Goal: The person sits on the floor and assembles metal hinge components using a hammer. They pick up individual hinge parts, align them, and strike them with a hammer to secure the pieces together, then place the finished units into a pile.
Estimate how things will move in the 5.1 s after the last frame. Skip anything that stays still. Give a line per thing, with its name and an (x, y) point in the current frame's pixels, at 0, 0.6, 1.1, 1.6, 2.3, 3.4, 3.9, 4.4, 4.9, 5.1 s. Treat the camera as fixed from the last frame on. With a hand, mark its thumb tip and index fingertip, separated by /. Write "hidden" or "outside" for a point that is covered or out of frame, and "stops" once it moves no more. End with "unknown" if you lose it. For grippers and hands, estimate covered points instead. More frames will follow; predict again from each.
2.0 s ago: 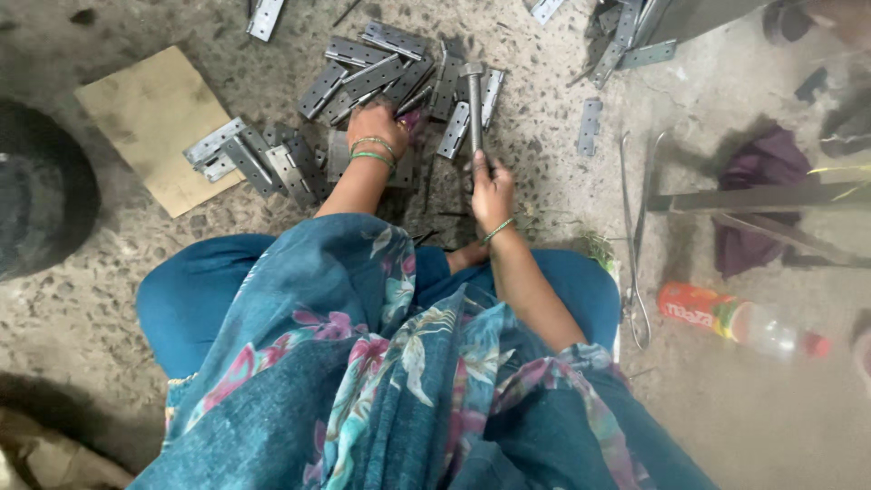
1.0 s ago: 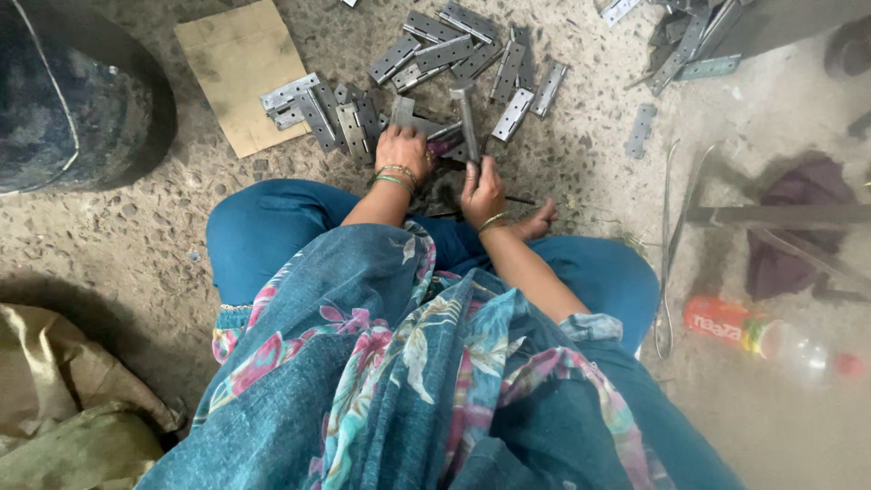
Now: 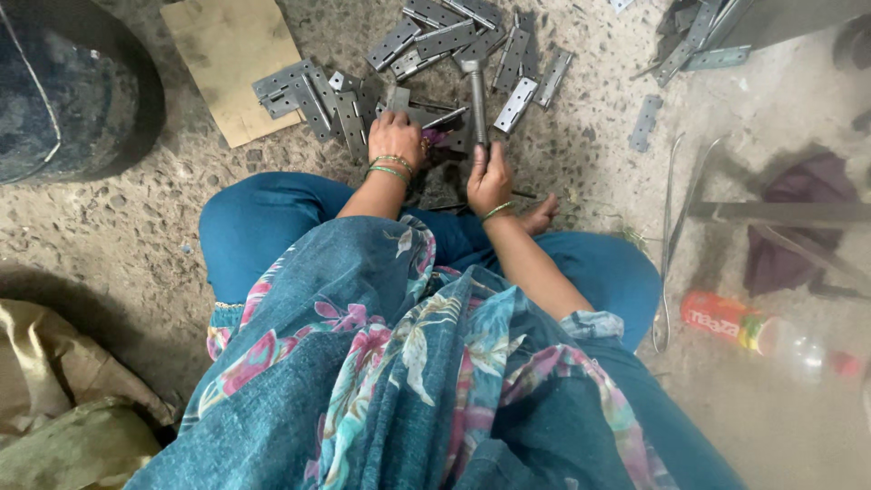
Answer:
large steel bolt used as a hammer: (478, 105) (473, 111) (515, 104) (523, 100) (527, 95) (456, 133) (465, 118) (473, 127) (481, 117) (505, 102)
steel hinge: (441, 121) (446, 126) (466, 121) (469, 150) (476, 143) (437, 135) (444, 127) (446, 123) (445, 112) (384, 76)
left hand: (425, 138)/(414, 131) (427, 139)/(421, 131) (445, 124)/(436, 124) (458, 163)/(460, 156) (453, 167)/(469, 147) (433, 111)/(432, 130) (438, 105)/(431, 122) (440, 106)/(435, 122) (436, 93)/(428, 111) (386, 71)/(371, 90)
right hand: (476, 148)/(483, 147) (474, 139)/(483, 146) (481, 145)/(493, 145) (487, 143)/(498, 145) (496, 148)/(500, 145) (470, 164)/(480, 171) (483, 164)/(486, 166) (478, 168)/(481, 169) (493, 148)/(490, 162) (513, 137)/(508, 155)

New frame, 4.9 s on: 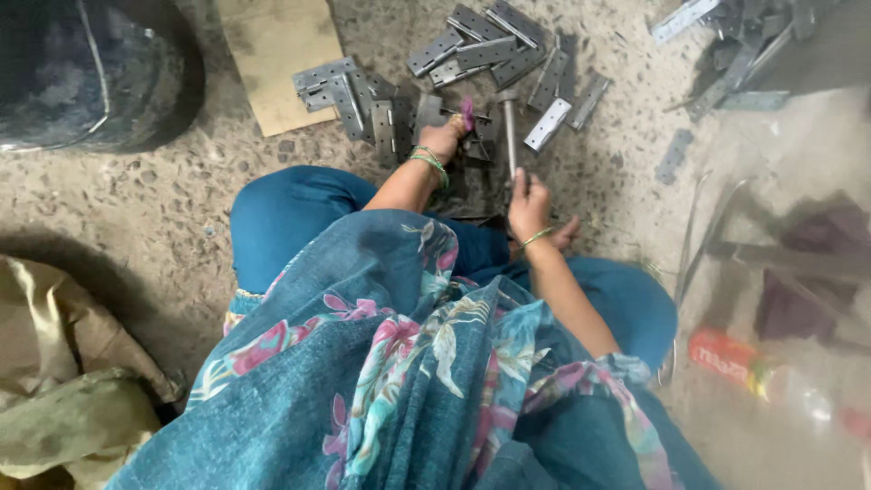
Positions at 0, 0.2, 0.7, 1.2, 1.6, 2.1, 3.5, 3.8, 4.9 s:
large steel bolt used as a hammer: (510, 136) (535, 124) (657, 109) (635, 111) (618, 105) (624, 103) (491, 132) stops
steel hinge: (475, 128) (419, 86) (403, 83) (385, 78) stops
shiny steel hinge: (547, 124) (547, 124) (547, 124) (560, 115) (565, 110) (539, 126) (483, 126) (480, 128) (475, 123)
left hand: (468, 108)/(457, 125) (422, 82)/(404, 98) (450, 98)/(423, 83) (547, 151)/(536, 115) (552, 150)/(537, 109) (513, 151)/(506, 126) (460, 139)/(458, 129) (460, 143)/(454, 138) (460, 145)/(453, 138)
right hand: (519, 168)/(514, 181) (540, 159)/(531, 175) (627, 148)/(611, 162) (601, 150)/(593, 164) (581, 145)/(579, 156) (587, 140)/(586, 149) (493, 158)/(505, 165) stops

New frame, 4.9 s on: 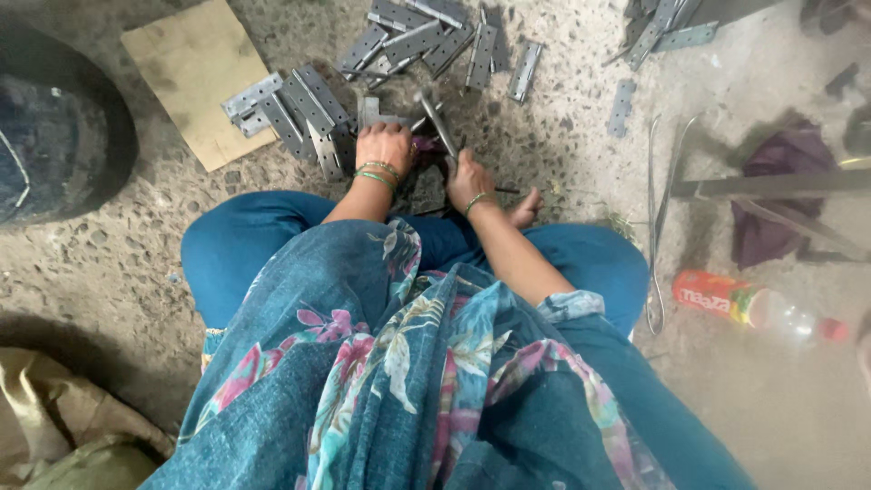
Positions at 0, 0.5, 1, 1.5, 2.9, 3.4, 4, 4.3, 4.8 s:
large steel bolt used as a hammer: (438, 125) (438, 130) (455, 142) (460, 138) (447, 123) (505, 108) (526, 110) (532, 118) (532, 118)
shiny steel hinge: (419, 127) (423, 123) (414, 123) (405, 122) (417, 129) (317, 92) (305, 132) (297, 136) (297, 136)
left hand: (412, 148)/(404, 142) (412, 153)/(403, 135) (427, 142)/(408, 110) (405, 140)/(381, 128) (421, 102)/(420, 120) (338, 87)/(352, 99) (331, 99)/(362, 106) (339, 112)/(361, 118) (373, 112)/(384, 109)
right hand: (445, 152)/(460, 154) (444, 150)/(459, 154) (477, 170)/(493, 174) (473, 173)/(488, 175) (458, 166)/(470, 173) (502, 127)/(492, 155) (508, 136)/(522, 137) (482, 86)/(510, 67) (461, 69)/(502, 41)

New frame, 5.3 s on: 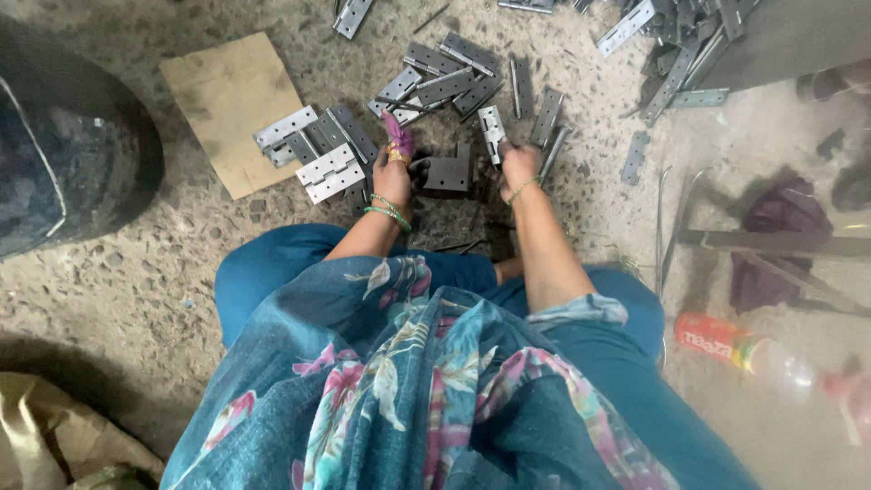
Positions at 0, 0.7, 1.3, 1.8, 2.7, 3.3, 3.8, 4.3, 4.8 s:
large steel bolt used as a hammer: (553, 155) (553, 155) (553, 155) (553, 155) (551, 155) (513, 142) (453, 170) (468, 158) (504, 162)
steel hinge: (493, 133) (462, 172) (467, 171) (440, 180) (443, 158) (448, 168) (443, 161) (438, 153) (451, 141)
left hand: (403, 156)/(398, 136) (423, 159)/(417, 148) (436, 170)/(424, 162) (449, 185)/(440, 171) (432, 165)/(437, 140) (431, 176)/(435, 164) (431, 175)/(436, 171) (431, 180)/(431, 181) (438, 178)/(435, 152)
right hand: (502, 125)/(494, 131) (466, 188)/(469, 178) (474, 186)/(468, 201) (452, 205)/(447, 203) (530, 183)/(544, 183) (494, 186)/(503, 176) (462, 200)/(470, 201) (470, 194)/(478, 198) (509, 198)/(518, 198)

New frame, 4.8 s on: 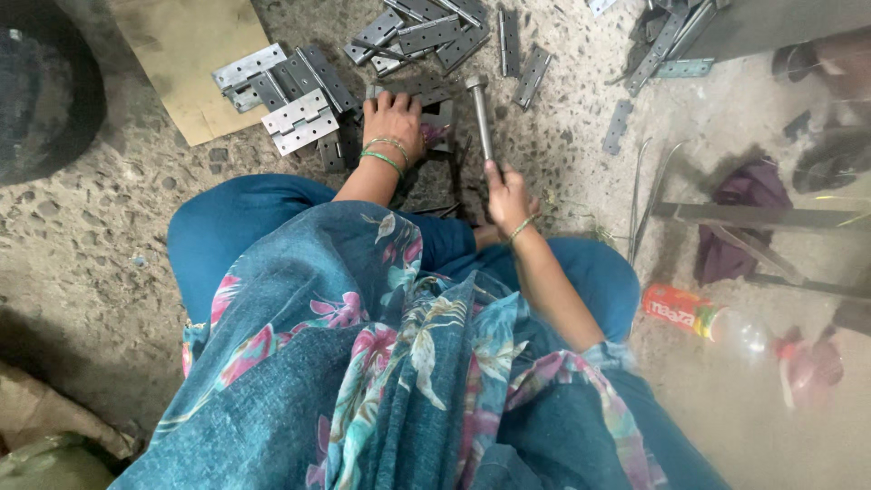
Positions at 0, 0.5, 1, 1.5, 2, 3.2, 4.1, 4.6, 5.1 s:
large steel bolt used as a hammer: (483, 124) (497, 141) (499, 133) (522, 135) (475, 145) (495, 123) (486, 126) stops
steel hinge: (430, 95) (427, 86) (424, 106) (448, 141) (441, 136) (260, 108) stops
steel hinge: (373, 35) (373, 35) (373, 35) (373, 35) (373, 35) (373, 35) (383, 43) (370, 77) (402, 155)
left hand: (416, 135)/(414, 106) (414, 112)/(407, 79) (429, 100)/(410, 77) (430, 136)/(424, 109) (435, 137)/(424, 122) (364, 62)/(341, 31) (368, 59)/(355, 48) (394, 78)/(374, 74) (399, 154)/(400, 137)
right hand: (488, 156)/(497, 158) (502, 179)/(497, 191) (501, 168)/(495, 188) (513, 178)/(503, 176) (474, 193)/(471, 187) (495, 161)/(479, 172) (487, 166)/(482, 171) (485, 159)/(479, 164) (479, 159)/(471, 175)

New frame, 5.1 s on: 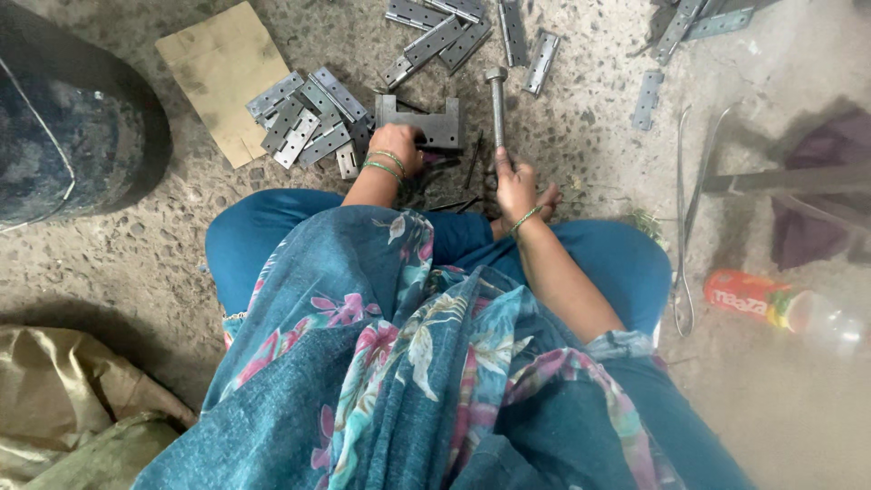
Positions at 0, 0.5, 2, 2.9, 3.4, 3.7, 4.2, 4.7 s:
large steel bolt used as a hammer: (498, 113) (498, 112) (456, 126) (462, 138) (466, 158) (466, 157) (467, 157) (494, 111)
steel hinge: (425, 154) (433, 127) (430, 124) (429, 123) (431, 116) (434, 114) (438, 118) (419, 98)
left hand: (422, 153)/(422, 137) (421, 143)/(415, 134) (421, 141)/(412, 136) (421, 149)/(406, 114) (424, 144)/(410, 104) (429, 146)/(416, 105) (433, 139)/(428, 116) (429, 111)/(408, 70)
right hand: (500, 148)/(495, 166) (489, 166)/(493, 164) (463, 159)/(476, 161) (468, 162)/(481, 172) (479, 187)/(492, 192) (479, 188)/(493, 196) (481, 186)/(496, 192) (505, 149)/(514, 151)

